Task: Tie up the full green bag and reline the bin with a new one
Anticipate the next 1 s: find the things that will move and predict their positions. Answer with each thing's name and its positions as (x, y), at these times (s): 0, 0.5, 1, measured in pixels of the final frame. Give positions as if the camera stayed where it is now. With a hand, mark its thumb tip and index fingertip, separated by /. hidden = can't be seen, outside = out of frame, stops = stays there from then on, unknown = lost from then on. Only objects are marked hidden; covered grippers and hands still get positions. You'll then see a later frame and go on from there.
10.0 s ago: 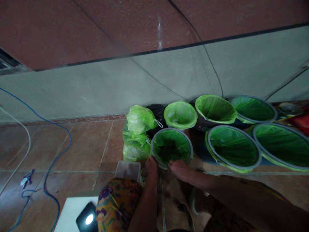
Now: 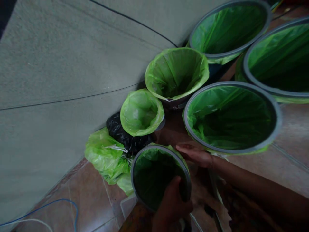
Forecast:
left hand: (190, 204)/(183, 180) (158, 146)/(164, 154) (179, 156)/(180, 160)
right hand: (175, 148)/(174, 154) (173, 147)/(173, 153) (167, 146)/(167, 146)

